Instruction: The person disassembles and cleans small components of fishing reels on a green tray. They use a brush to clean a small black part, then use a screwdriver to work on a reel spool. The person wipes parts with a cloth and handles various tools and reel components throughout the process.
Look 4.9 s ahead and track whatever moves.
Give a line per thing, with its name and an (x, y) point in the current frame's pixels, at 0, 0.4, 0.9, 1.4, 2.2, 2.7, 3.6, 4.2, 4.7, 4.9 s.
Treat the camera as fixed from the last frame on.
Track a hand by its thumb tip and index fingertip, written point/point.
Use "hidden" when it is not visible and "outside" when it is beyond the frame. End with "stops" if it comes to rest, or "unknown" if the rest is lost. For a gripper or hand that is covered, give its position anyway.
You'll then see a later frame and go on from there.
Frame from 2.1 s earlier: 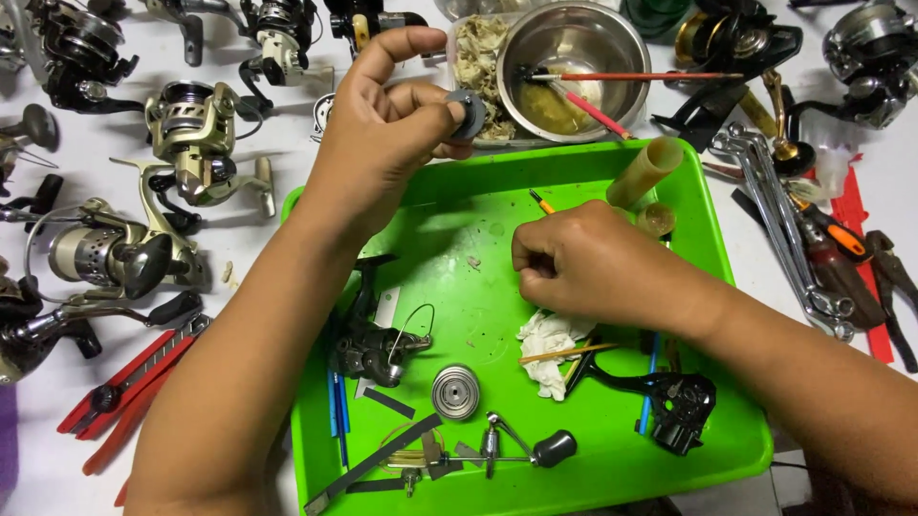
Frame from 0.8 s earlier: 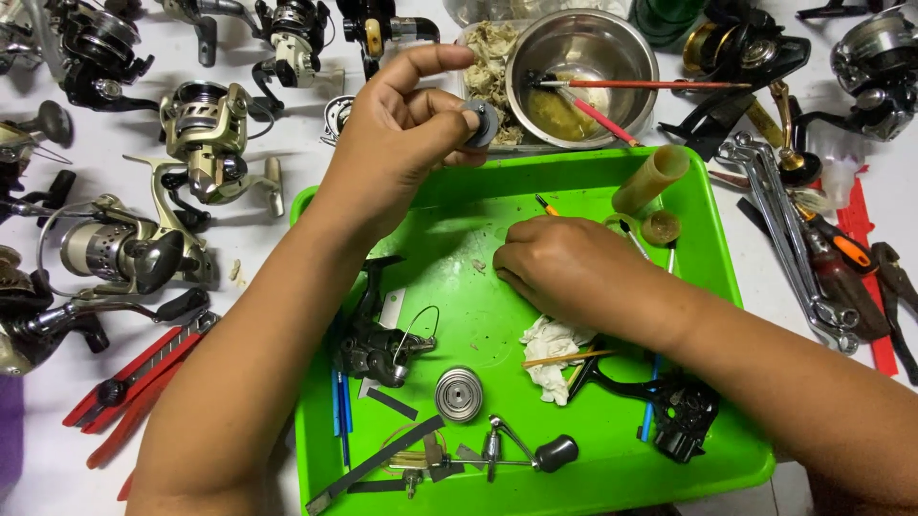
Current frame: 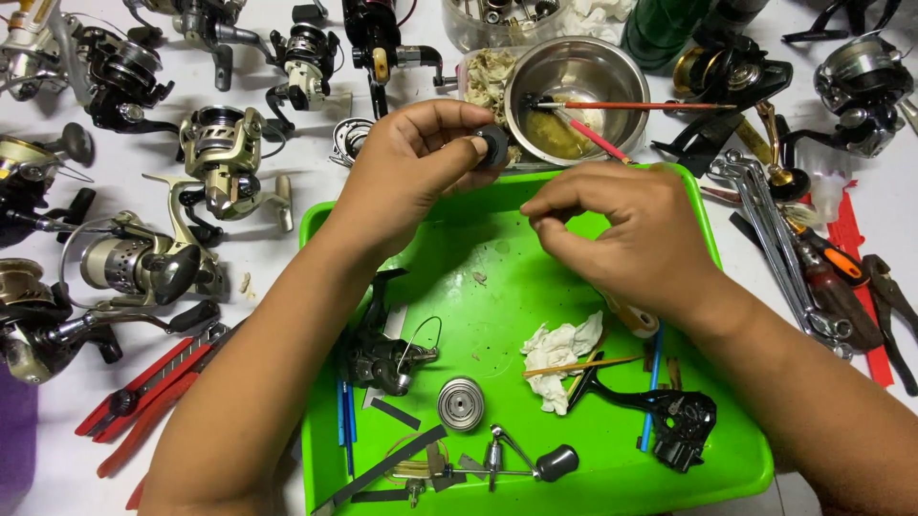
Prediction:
small dark round reel part: (491, 146) (496, 152) (504, 163) (505, 163) (504, 166) (508, 164) (512, 166) (508, 170) (505, 169) (511, 179)
left hand: (482, 143)/(490, 120) (492, 153)/(504, 126) (502, 166)/(513, 123) (503, 172)/(507, 134) (505, 175)/(506, 139) (508, 171)/(502, 138) (507, 173)/(498, 149) (504, 167)/(491, 126) (501, 167)/(484, 120) (510, 175)/(492, 125)
right hand: (536, 215)/(526, 213) (533, 177)/(519, 171) (530, 176)/(529, 142) (526, 179)/(522, 141) (527, 175)/(539, 120) (523, 181)/(575, 96) (528, 185)/(572, 81) (526, 190)/(574, 73) (613, 299)/(652, 298) (622, 331)/(666, 311)

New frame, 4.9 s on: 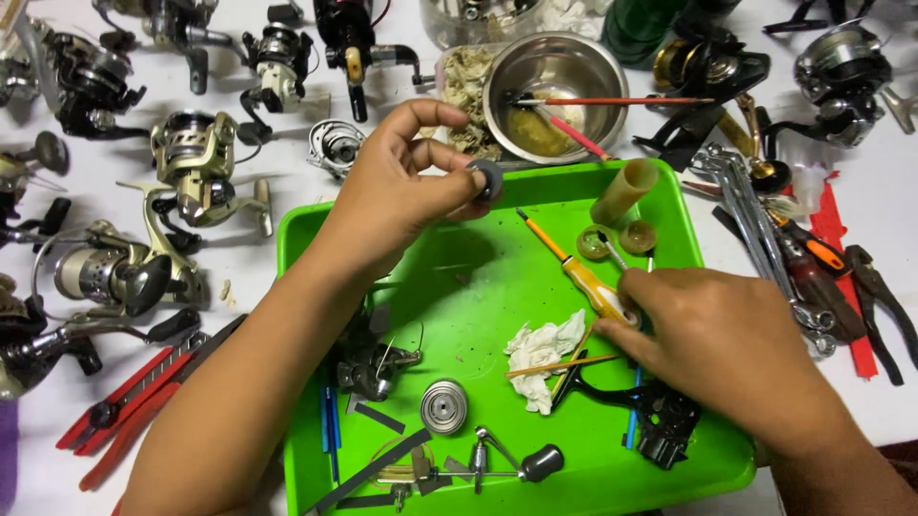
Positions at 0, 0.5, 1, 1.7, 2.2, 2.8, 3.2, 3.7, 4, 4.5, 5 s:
small dark round reel part: (485, 181) (486, 185) (488, 190) (504, 240) stops
yellow and white screwdriver: (577, 271) (586, 265) (813, 22) (709, 123) (624, 153) (625, 158) (616, 168) (596, 181) (581, 190) (569, 203) (557, 204)
left hand: (482, 177)/(464, 126) (482, 180)/(462, 127) (483, 193)/(465, 126) (500, 244)/(509, 179) (506, 245)/(505, 220) (502, 240)/(504, 221) (503, 240)/(505, 221) (505, 247)/(506, 224) (503, 248)/(506, 227) (503, 249)/(510, 199) (508, 248)/(513, 192)
right hand: (604, 330)/(647, 309) (616, 304)/(640, 269) outside (809, 127)/outside (655, 186)/(691, 57) (644, 197)/(686, 71) (634, 208)/(670, 78) (609, 219)/(623, 82) (611, 229)/(605, 99) (551, 244)/(590, 150) (571, 230)/(569, 158)

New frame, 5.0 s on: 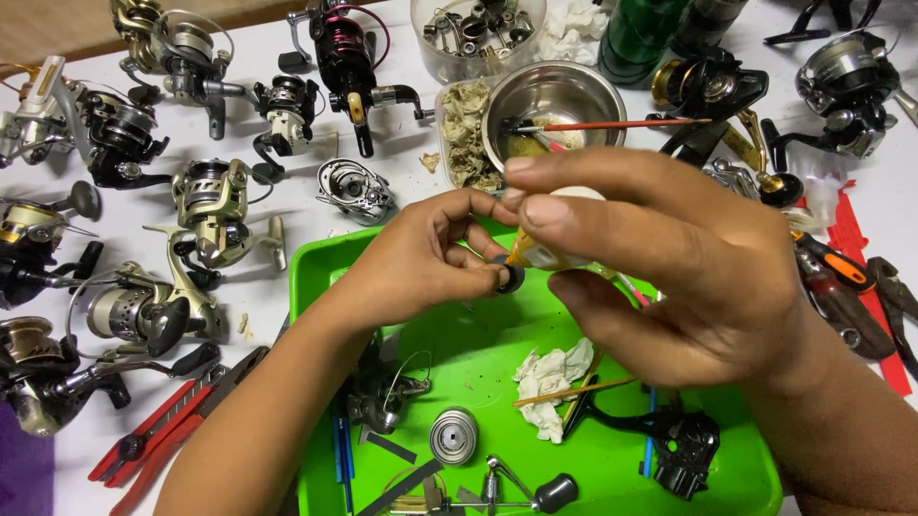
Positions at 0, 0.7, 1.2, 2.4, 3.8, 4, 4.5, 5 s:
small dark round reel part: (508, 274) (501, 265) (497, 262) (489, 229) (490, 219) (493, 225) (492, 230) (493, 236)
yellow and white screwdriver: (545, 245) (555, 271) (569, 250) (610, 200) (551, 206) (550, 206) (655, 161) (621, 206)
left hand: (509, 279)/(512, 224) (501, 274)/(504, 216) (498, 266)/(500, 212) (486, 230)/(487, 191) (486, 218)/(498, 195) (495, 231)/(517, 200) (491, 226)/(516, 219) (496, 234)/(518, 221)
right hand: (557, 273)/(546, 210) (512, 325)/(505, 299) (519, 301)/(525, 266) (576, 248)/(586, 165) (512, 222)/(514, 195) (512, 225)/(509, 197) (612, 168)/(623, 87) (616, 246)/(705, 138)

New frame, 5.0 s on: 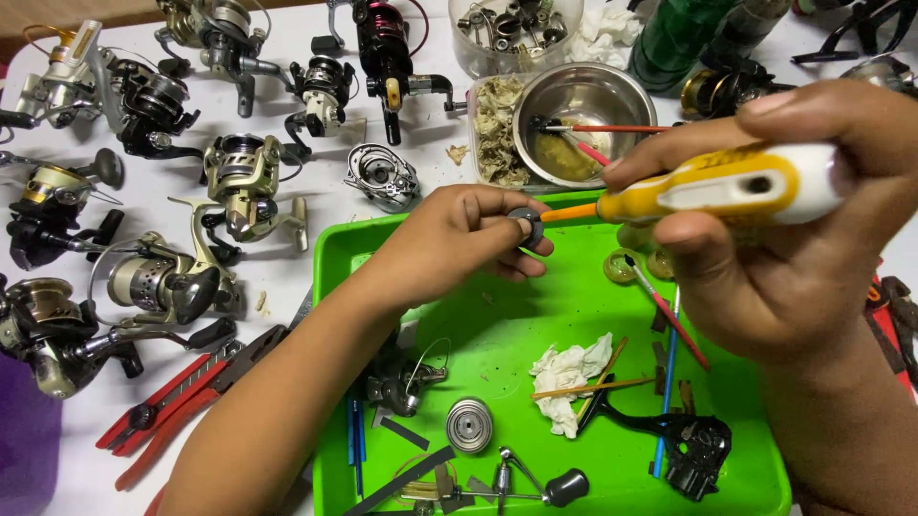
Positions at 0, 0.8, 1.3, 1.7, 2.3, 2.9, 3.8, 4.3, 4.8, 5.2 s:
small dark round reel part: (525, 228) (527, 229) (528, 230) (524, 229) (516, 211) (467, 149) stops
yellow and white screwdriver: (688, 193) (667, 203) (658, 206) (624, 233) (622, 192) (605, 191) (604, 177) stops
left hand: (529, 225)/(549, 214) (531, 226)/(549, 216) (531, 227)/(551, 217) (530, 228)/(550, 219) (521, 213)/(541, 195) (479, 162)/(472, 116) stops
right hand: (681, 231)/(782, 130) (639, 243)/(734, 140) (626, 250)/(718, 147) (592, 285)/(638, 187) (612, 217)/(658, 166) (610, 224)/(604, 161) (606, 197)/(618, 156) (603, 196)/(614, 161) (598, 204)/(616, 178) (591, 189)/(609, 163)

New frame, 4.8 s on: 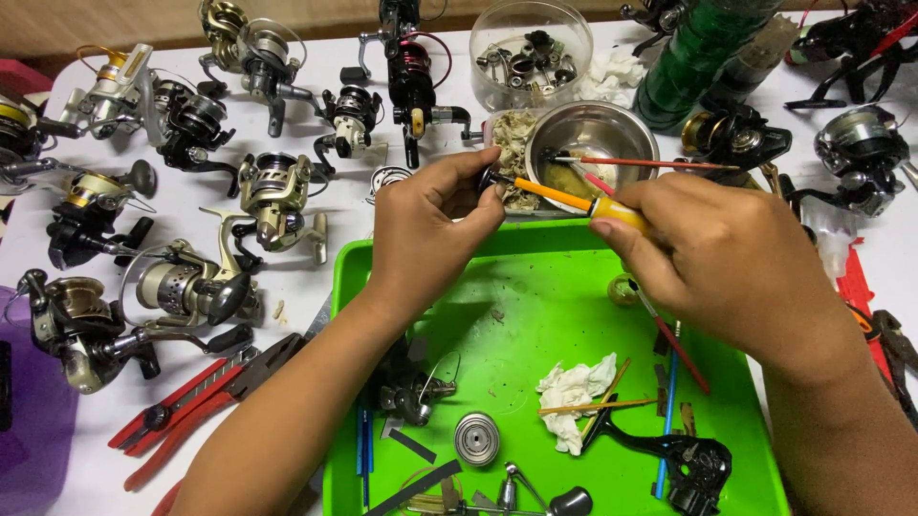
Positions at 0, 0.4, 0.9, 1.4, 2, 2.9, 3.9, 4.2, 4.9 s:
small dark round reel part: (489, 181) (489, 180) (489, 180) (489, 182) (486, 178) (495, 172) (474, 195) (475, 197) (472, 180)
yellow and white screwdriver: (610, 211) (608, 207) (607, 216) (608, 219) (606, 220) (615, 214) (586, 240) (588, 239) (637, 196)
left hand: (497, 191)/(496, 152) (497, 191)/(494, 151) (496, 193)/(496, 153) (497, 196)/(499, 154) (496, 192)/(498, 153) (483, 167)/(520, 143) (459, 168)/(498, 198) (462, 173)/(497, 202) (452, 142)/(487, 171)
right hand: (606, 228)/(623, 205) (601, 214)/(617, 192) (591, 228)/(610, 202) (594, 235)/(609, 207) (591, 243)/(597, 199) (599, 233)/(605, 192) (595, 239)/(546, 227) (579, 260)/(546, 227) (653, 226)/(627, 186)

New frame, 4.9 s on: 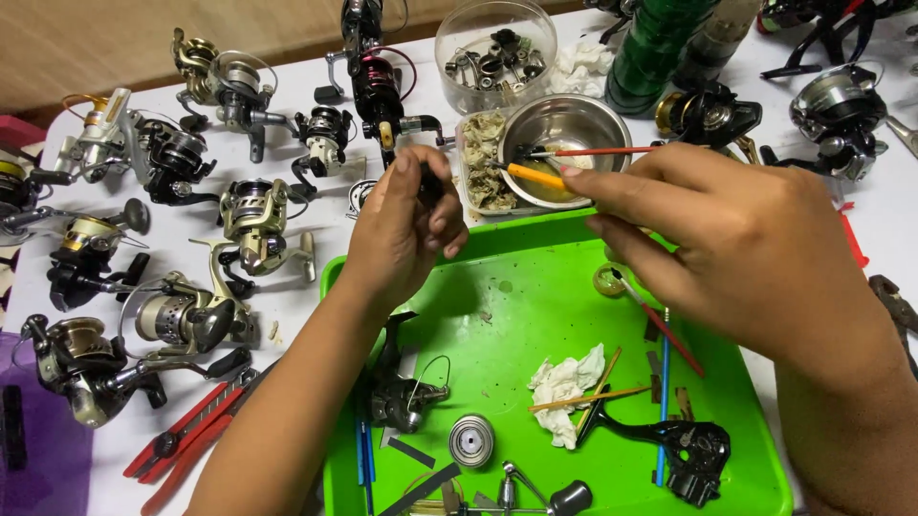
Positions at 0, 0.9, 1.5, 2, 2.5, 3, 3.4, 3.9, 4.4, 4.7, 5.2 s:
small dark round reel part: (432, 186) (446, 213) (449, 212) (439, 216) (444, 216) (444, 217) (444, 218) (448, 224) (451, 228) (454, 228) (455, 190)
yellow and white screwdriver: (588, 186) (548, 223) (548, 219) (542, 220) (544, 219) (545, 219) (546, 221) (546, 224) (548, 228) (562, 223) (566, 332)
left hand: (405, 152)/(447, 176) (436, 157)/(463, 207) (438, 160)/(470, 212) (431, 156)/(455, 224) (424, 154)/(465, 210) (429, 156)/(466, 212) (430, 163)/(459, 225) (437, 170)/(456, 241) (441, 174)/(458, 246) (445, 175)/(468, 237) (446, 167)/(480, 187)
right hand: (607, 214)/(576, 178) (557, 241)/(524, 212) (557, 229)/(523, 215) (556, 232)/(524, 219) (565, 230)/(528, 217) (568, 227)/(534, 221) (586, 237)/(525, 221) (566, 246)/(529, 227) (563, 247)/(531, 228) (569, 236)/(545, 211) (561, 345)/(551, 328)

